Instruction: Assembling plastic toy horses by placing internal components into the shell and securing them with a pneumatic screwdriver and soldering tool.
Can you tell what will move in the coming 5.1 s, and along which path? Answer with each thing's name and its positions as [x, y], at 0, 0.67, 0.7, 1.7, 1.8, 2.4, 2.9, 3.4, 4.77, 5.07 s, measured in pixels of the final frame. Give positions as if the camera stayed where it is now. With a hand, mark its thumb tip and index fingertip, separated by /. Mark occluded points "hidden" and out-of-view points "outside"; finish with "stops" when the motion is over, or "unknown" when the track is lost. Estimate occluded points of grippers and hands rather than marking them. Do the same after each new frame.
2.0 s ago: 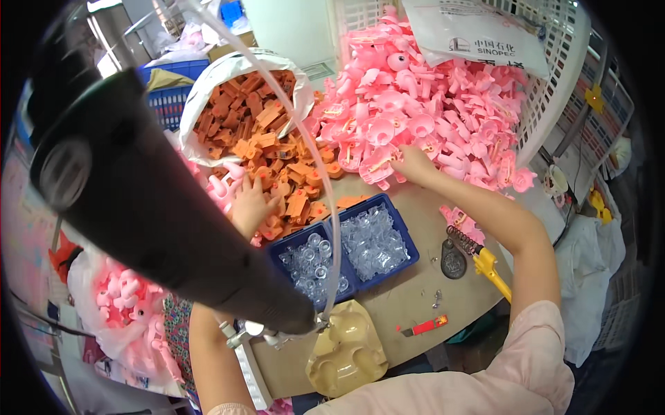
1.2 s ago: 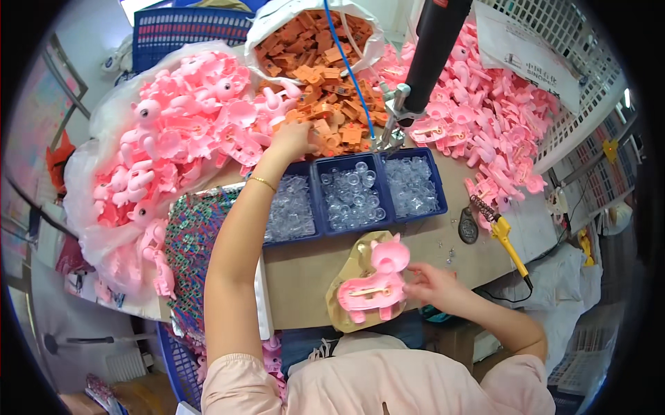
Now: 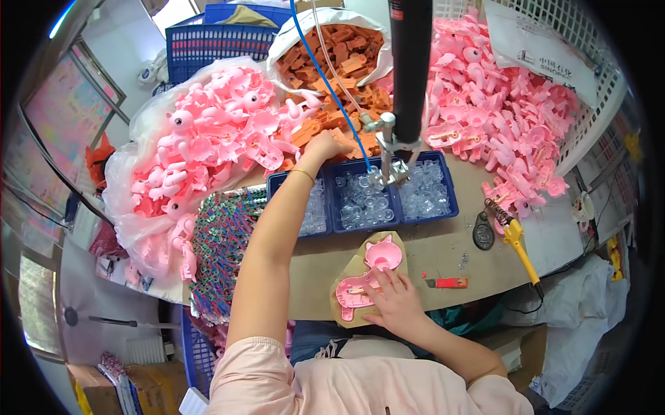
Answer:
orange motor gearbox: [341, 142] [326, 278] [329, 282] [364, 291] [366, 298] [382, 282] [366, 290] stops
left hand: [347, 143]/[337, 141] [312, 284]/[314, 271] [320, 293]/[319, 277] [357, 315]/[355, 295] [354, 318]/[355, 294] [379, 307]/[368, 286] [232, 230]/[229, 227] [254, 178]/[246, 177] [325, 309]/[315, 288] [325, 300]/[313, 278]
right hand: [366, 317]/[368, 287] [357, 270]/[359, 259] [358, 274]/[360, 263] [394, 296]/[393, 281] [395, 302]/[396, 281] [407, 278]/[395, 260] [436, 267]/[431, 260] [430, 273]/[424, 269] [346, 300]/[344, 296] [348, 297]/[349, 294]

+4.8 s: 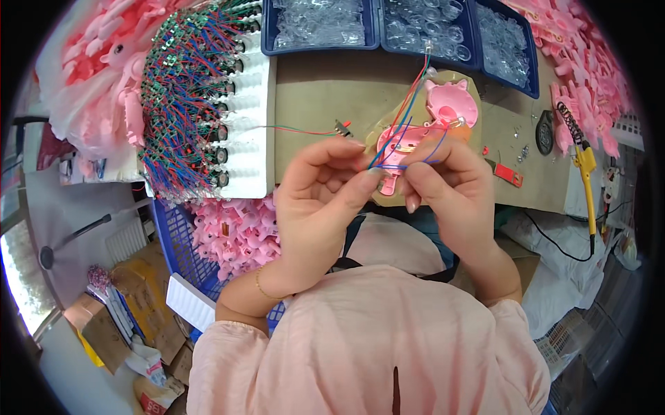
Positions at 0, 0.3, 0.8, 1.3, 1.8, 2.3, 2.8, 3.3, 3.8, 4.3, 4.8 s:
wire harness with speaker and LEDs: [388, 156] [381, 146] [376, 142] [365, 198] [390, 184] [367, 217] [357, 132] [374, 137] [370, 155] [373, 149] [374, 150]
yellow soldering iron: [585, 162] [585, 162] [585, 162] [585, 162] [585, 162] [585, 162] [585, 162] [588, 150] [561, 210] [532, 228] [474, 244]
left hand: [368, 185]/[349, 141] [368, 166]/[345, 120] [354, 152]/[335, 117] [358, 216]/[356, 199] [379, 182]/[376, 177] [351, 227]/[341, 215] [360, 142]/[359, 137] [382, 165]/[381, 154] [392, 195]/[399, 190] [403, 180]/[406, 169] [402, 175]/[397, 171]
right hand: [413, 173]/[405, 164] [422, 171]/[425, 165] [393, 161]/[392, 152] [461, 121]/[442, 106] [414, 153]/[406, 141] [351, 144]/[322, 122] [519, 199]/[513, 190] [585, 160]/[595, 144] [571, 234]/[578, 206] [535, 267]/[558, 227] [462, 289]/[498, 256]

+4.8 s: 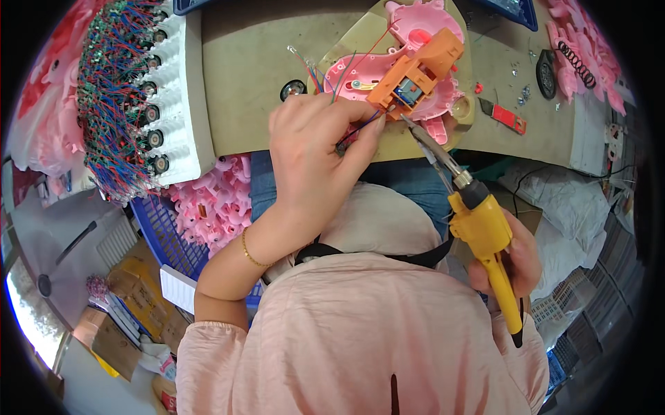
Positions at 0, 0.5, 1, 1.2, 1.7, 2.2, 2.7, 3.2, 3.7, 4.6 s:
wire harness with speaker and LEDs: [330, 95] [328, 92] [327, 90] [329, 90] [328, 92] [352, 120] [352, 122] [354, 124] [365, 135] [358, 129]
yellow soldering iron: [481, 223] [459, 217] [461, 218] [461, 218] [498, 212] [523, 201] [502, 196] [509, 200] [541, 186] [512, 212]
left hand: [372, 123]/[364, 119] [377, 124]/[366, 118] [377, 124]/[365, 120] [378, 123]/[366, 119] [374, 129]/[364, 119] [381, 111]/[372, 106] [382, 113]/[367, 112] [383, 115]/[369, 111] [374, 103]/[383, 85] [388, 126]/[379, 121]
right hand: [462, 269]/[511, 232] [468, 255]/[456, 202] [462, 252]/[459, 203] [466, 252]/[457, 203] [522, 238]/[490, 191] [507, 266]/[550, 216] [483, 273]/[527, 225] [518, 231]/[496, 171] [517, 239]/[562, 204] [473, 262]/[531, 231]

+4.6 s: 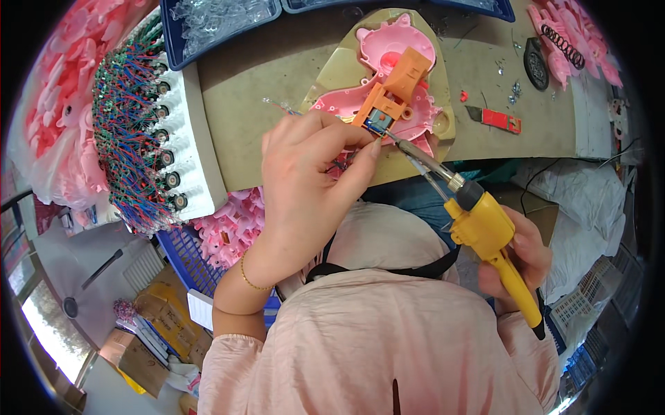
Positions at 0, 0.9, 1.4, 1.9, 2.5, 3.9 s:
orange motor gearbox: [393, 93] [393, 93] [396, 83] [372, 101] stops
wire harness with speaker and LEDs: [341, 161] [340, 157] [328, 160] [316, 163] [348, 135] [347, 125]
yellow soldering iron: [482, 225] [508, 219] [556, 196] [550, 191] [523, 190] [496, 201]
left hand: [370, 153]/[362, 149] [365, 147]/[352, 148] [394, 160]/[410, 133] [350, 79]/[351, 69] [385, 124]/[377, 120] [379, 123]/[362, 120]
right hand: [469, 271]/[521, 237] [499, 281]/[536, 227] [541, 246]/[572, 208] [546, 230]/[567, 197] [511, 247]/[548, 200] [478, 253]/[526, 221]

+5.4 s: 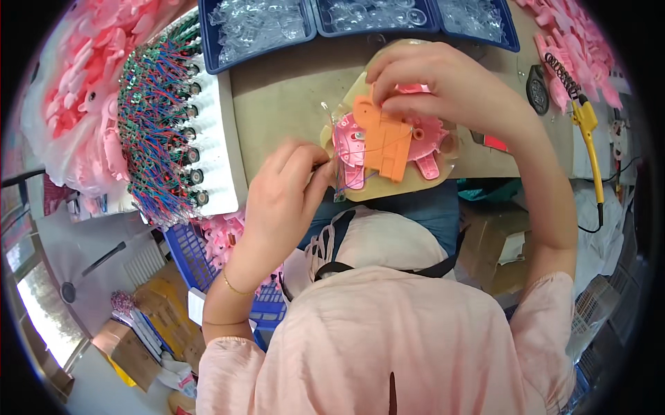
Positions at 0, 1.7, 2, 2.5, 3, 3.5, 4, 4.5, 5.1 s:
orange motor gearbox: [382, 138] [423, 155] [423, 155] [423, 155] [423, 155] [423, 155] [409, 151] [389, 182] [389, 182]
wire harness with speaker and LEDs: [338, 166] [376, 148] [357, 144] [358, 146] [355, 139] [386, 82] [376, 100] [375, 79] [373, 81]
left hand: [332, 170]/[324, 165] [342, 178]/[344, 160] [343, 176]/[347, 155] [339, 174]/[344, 146] [333, 190]/[345, 157] [381, 101]/[378, 89] [383, 103]/[378, 96] [386, 99]/[375, 88] [379, 77]/[382, 77]
right hand: [397, 95]/[387, 81] [404, 153]/[399, 142] [374, 141]/[372, 132] [370, 144]/[368, 137] [362, 131]/[352, 114] [469, 138]/[467, 122] [442, 152]/[448, 140] [391, 61]/[385, 43] [386, 64]/[380, 48]

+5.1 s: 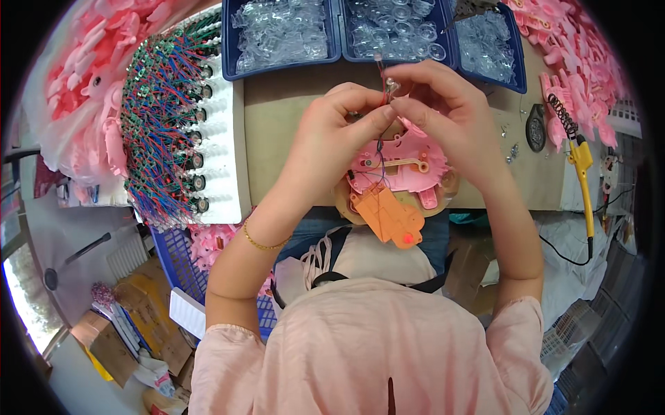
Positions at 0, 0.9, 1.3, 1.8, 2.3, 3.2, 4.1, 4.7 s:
orange motor gearbox: [389, 216] [389, 216] [389, 216] [389, 216] [389, 216] [403, 216] [395, 173] [415, 163]
wire harness with speaker and LEDs: [386, 114] [362, 138] [381, 161] [393, 134] [392, 137] [363, 127] [378, 117] [378, 117]
left hand: [391, 110]/[392, 109] [357, 110]/[363, 108] [389, 151]/[394, 106] [383, 137]/[383, 128] [383, 142]/[378, 134] [362, 121]/[374, 119] [347, 207]/[356, 185] [396, 197]/[398, 150]
right hand: [401, 100]/[397, 83] [439, 209]/[436, 205] [446, 186]/[442, 176] [401, 172]/[400, 163] [404, 165]/[402, 157] [416, 241]/[420, 192] [420, 196]/[405, 153] [432, 189]/[436, 150]

